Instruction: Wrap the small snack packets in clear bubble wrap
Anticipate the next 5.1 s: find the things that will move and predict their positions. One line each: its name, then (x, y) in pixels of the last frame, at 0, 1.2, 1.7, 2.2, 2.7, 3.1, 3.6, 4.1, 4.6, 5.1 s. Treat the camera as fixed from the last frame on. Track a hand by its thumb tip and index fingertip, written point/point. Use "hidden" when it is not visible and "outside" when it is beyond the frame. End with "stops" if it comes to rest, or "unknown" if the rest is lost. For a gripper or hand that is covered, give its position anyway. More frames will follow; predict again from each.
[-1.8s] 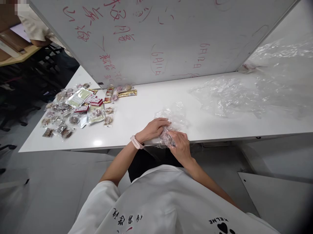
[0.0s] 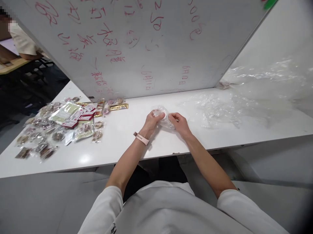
clear plastic wrap with pink snack packet: (163, 119) (226, 81) (224, 81) (224, 81) hidden hidden hidden hidden hidden hidden
clear plastic wrap sheet: (213, 110) (213, 110) (213, 110) (171, 124) (160, 98) (170, 115) (177, 136) (160, 137) (163, 136) (158, 133)
clear plastic wrap sheet: hidden hidden hidden hidden hidden hidden hidden (230, 109) (211, 117) (211, 117)
left hand: (167, 114)/(162, 112) (171, 115)/(171, 116) (171, 116)/(171, 117) (155, 123)/(153, 120) (100, 94)/(95, 99) (117, 141)/(119, 145) (151, 136)/(151, 129) (126, 132)/(126, 125) (156, 140)/(153, 127) (117, 124)/(112, 120)
right hand: (169, 116)/(169, 117) (229, 73)/(227, 76) (215, 91)/(216, 87) (178, 117)/(178, 108) (213, 94)/(212, 95) (223, 118)/(221, 115) (199, 112)/(197, 105) (240, 100)/(265, 91) (170, 129)/(166, 121) (152, 123)/(148, 119)

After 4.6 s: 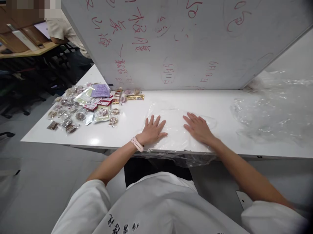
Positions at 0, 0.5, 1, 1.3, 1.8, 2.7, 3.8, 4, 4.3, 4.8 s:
clear plastic wrap sheet: (176, 131) (170, 127) (170, 127) (170, 127) (170, 127) (170, 127) (175, 121) (171, 124) (166, 126) (164, 119)
small round brown snack packets: (114, 117) (116, 115) (117, 114) (118, 113) (148, 105) (173, 131) (177, 138) (175, 142) (170, 143) (171, 132)
left hand: (168, 134)/(167, 121) (133, 112)/(129, 108) (120, 113)/(117, 106) (124, 110)/(123, 106) (147, 107)/(149, 106) (133, 152)/(135, 141) (176, 151)/(179, 134) (168, 150)/(176, 139) (159, 142)/(163, 137) (162, 135)/(166, 127)
right hand: (184, 126)/(181, 118) (167, 117)/(163, 112) (166, 121)/(163, 116) (167, 114)/(164, 109) (165, 105)/(162, 99) (182, 152)/(176, 136) (206, 154)/(207, 146) (173, 161)/(166, 149) (184, 143)/(177, 139) (177, 135)/(175, 127)

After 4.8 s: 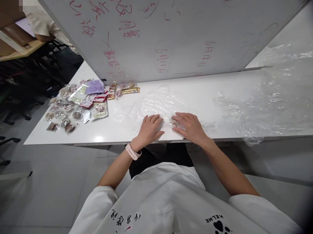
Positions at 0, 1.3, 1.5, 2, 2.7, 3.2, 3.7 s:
clear plastic wrap sheet: (161, 110) (153, 112) (152, 110) (153, 112) (163, 109) (165, 113) (162, 107)
small round brown snack packets: (169, 122) (170, 117) (167, 117) (158, 118) (163, 118) (166, 118) (162, 108)
left hand: (160, 126)/(163, 118) (177, 129)/(175, 114) (172, 128)/(172, 118) (134, 116)/(135, 109) (178, 127)/(178, 112) (159, 123)/(162, 115) (153, 104)/(149, 101)
right hand: (175, 124)/(173, 117) (181, 119)/(177, 110) (166, 122)/(159, 115) (167, 122)/(159, 116) (176, 123)/(171, 113) (175, 123)/(171, 115) (170, 101)/(175, 107)

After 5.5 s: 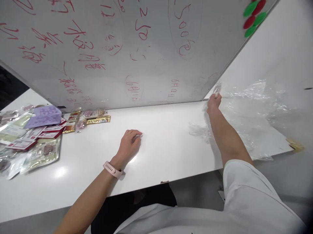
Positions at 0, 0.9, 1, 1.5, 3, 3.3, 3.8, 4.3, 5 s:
clear plastic wrap sheet: (235, 133) (216, 157) (177, 167) (148, 167) (114, 159) (135, 168) (139, 165) (142, 156) (142, 156)
long gold snack packets: (98, 120) (98, 120) (98, 120) (98, 120) (98, 120) (98, 120) (98, 120) (101, 121) (76, 119)
left hand: (138, 138)/(143, 135) (140, 136)/(143, 135) (139, 135)/(141, 133) (133, 148)/(122, 136) (62, 198)/(46, 165) (79, 202)/(75, 175) (119, 159)/(116, 143) (97, 128)/(101, 119) (82, 114)/(73, 118)

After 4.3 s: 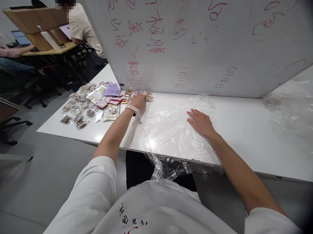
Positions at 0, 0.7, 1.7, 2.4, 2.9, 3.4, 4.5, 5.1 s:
clear plastic wrap sheet: (179, 133) (179, 133) (185, 130) (184, 129) (181, 127) (184, 132) (185, 128) (196, 130)
long gold snack packets: (146, 99) (130, 93) (183, 142) (183, 142) (184, 145) (183, 146) (179, 133) (185, 135)
left hand: (143, 103)/(146, 98) (135, 91)/(128, 93) (153, 146)/(152, 143) (160, 142)/(172, 153) (174, 152)/(175, 142) (171, 145)/(170, 140) (171, 141)/(171, 135) (186, 142)/(188, 131)
right hand: (189, 119)/(187, 113) (189, 119)/(187, 113) (246, 125)/(234, 117) (207, 157)/(198, 157) (195, 151)/(191, 141) (196, 149)/(196, 142) (185, 140)/(179, 131) (188, 141)/(180, 135)

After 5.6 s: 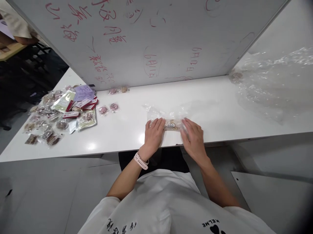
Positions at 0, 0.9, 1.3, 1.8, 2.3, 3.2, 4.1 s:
clear plastic wrap sheet: (174, 118) (168, 118) (166, 115) (169, 120) (172, 119) (169, 117) (177, 118)
long gold snack packets: (172, 125) (169, 130) (169, 129) (170, 127) (173, 123) (170, 118) (177, 116)
left hand: (161, 129)/(166, 120) (160, 132)/(168, 129) (160, 130)/(167, 125) (168, 124)/(169, 123) (165, 126)/(168, 123) (166, 116)/(166, 117) (175, 114)/(173, 110)
right hand: (182, 132)/(180, 122) (168, 96)/(172, 91) (157, 93)/(157, 90) (175, 132)/(171, 125) (180, 117)/(178, 115) (173, 119)/(172, 120) (181, 119)/(176, 111)

